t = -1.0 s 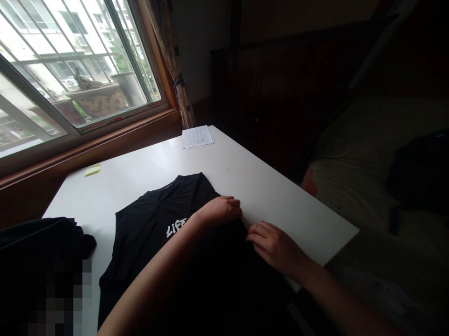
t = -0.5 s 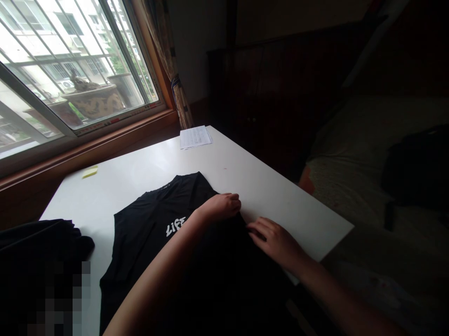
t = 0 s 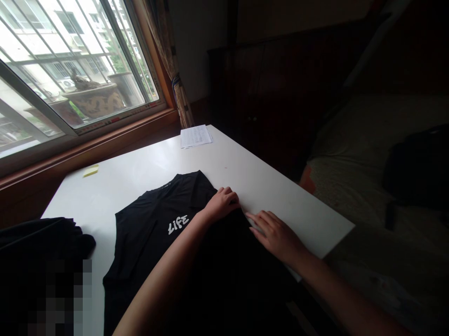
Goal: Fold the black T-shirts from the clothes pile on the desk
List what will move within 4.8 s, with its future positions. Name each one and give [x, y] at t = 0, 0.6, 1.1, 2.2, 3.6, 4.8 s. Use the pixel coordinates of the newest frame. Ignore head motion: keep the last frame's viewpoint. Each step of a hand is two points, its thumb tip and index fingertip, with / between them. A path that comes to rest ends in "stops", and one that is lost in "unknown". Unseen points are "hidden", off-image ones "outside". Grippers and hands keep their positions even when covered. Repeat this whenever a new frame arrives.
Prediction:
left hand: [239, 206]/[238, 203] [242, 204]/[239, 195] [225, 192]/[229, 192] [194, 231]/[198, 214] [155, 240]/[149, 223] [155, 241]/[150, 222]
right hand: [253, 228]/[245, 217] [258, 226]/[241, 216] [252, 226]/[240, 215] [251, 215]/[242, 206] [194, 206]/[195, 190] [194, 206]/[195, 189]

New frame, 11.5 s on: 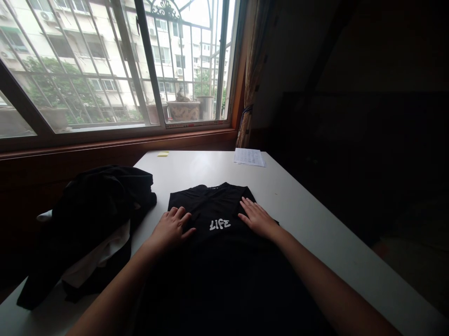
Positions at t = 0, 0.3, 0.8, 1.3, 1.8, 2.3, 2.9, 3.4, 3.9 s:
black T-shirt with white Life print: [224, 273] [223, 278] [222, 274] [224, 273] [224, 270] [224, 268] [222, 269] [219, 256] [219, 247]
left hand: [195, 229]/[192, 218] [194, 226]/[187, 222] [187, 201]/[188, 201] [192, 191]/[190, 191] [190, 188]/[189, 189] [190, 188]/[191, 187] [188, 187]/[188, 183] [181, 183]/[181, 179] [178, 179]/[178, 176]
right hand: [238, 215]/[239, 202] [237, 218]/[237, 205] [219, 198]/[215, 194] [217, 202]/[212, 194] [217, 204]/[212, 193] [220, 205]/[217, 193] unknown

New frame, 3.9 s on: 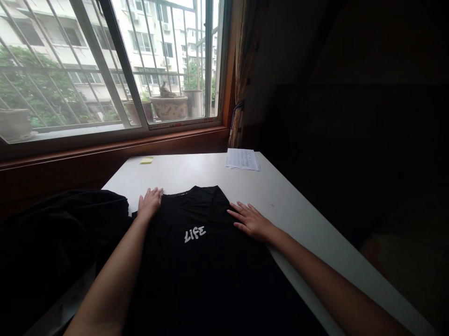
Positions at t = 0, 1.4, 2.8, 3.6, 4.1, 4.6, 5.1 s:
black T-shirt with white Life print: [210, 280] [215, 295] [250, 282] [247, 276] [245, 273] [230, 268] [227, 263]
left hand: [162, 194]/[162, 189] [172, 235]/[177, 219] [197, 214]/[198, 206] [193, 207]/[191, 197] [184, 195]/[182, 191] [160, 198]/[158, 198] [157, 262]/[166, 243]
right hand: [234, 225]/[227, 211] [301, 322]/[300, 314] [309, 247]/[303, 235] [320, 249]/[314, 234] [327, 236]/[331, 229] [289, 212]/[291, 209] [280, 209]/[283, 201]

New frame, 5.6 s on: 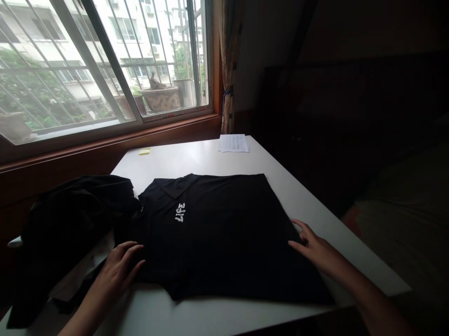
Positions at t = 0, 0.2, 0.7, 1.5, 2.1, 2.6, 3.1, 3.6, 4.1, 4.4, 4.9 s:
black T-shirt with white Life print: [221, 229] [222, 230] [238, 244] [233, 239] [233, 236] stops
left hand: [141, 263]/[145, 248] [139, 276]/[143, 267] [164, 301]/[169, 301] [193, 187]/[192, 186] stops
right hand: [292, 238]/[292, 220] [297, 241]/[295, 225] [318, 227]/[315, 215] [245, 176]/[243, 176] [261, 172]/[261, 171] [259, 176]/[262, 174] [258, 176]/[260, 173] [259, 169]/[261, 172] [256, 170]/[258, 172] [257, 168]/[259, 170] [257, 169]/[260, 169]

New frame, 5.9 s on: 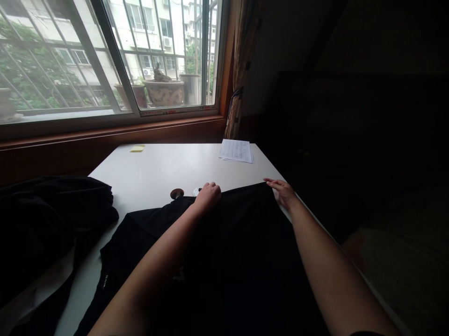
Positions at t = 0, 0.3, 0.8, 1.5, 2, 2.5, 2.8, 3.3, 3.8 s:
left hand: [220, 193]/[219, 195] [220, 192]/[219, 194] [218, 190]/[217, 191] [216, 188]/[216, 188] [241, 203]/[240, 193] [236, 198]/[235, 190] [235, 201]/[234, 190] [195, 191]/[197, 191] [188, 194]/[190, 197]
right hand: [267, 183]/[270, 186] [269, 182]/[273, 185] [262, 182]/[267, 184] [261, 184]/[261, 184] [261, 183]/[261, 183] [253, 186]/[251, 188] [253, 187]/[250, 189] [256, 190]/[251, 187] [256, 191]/[251, 186]

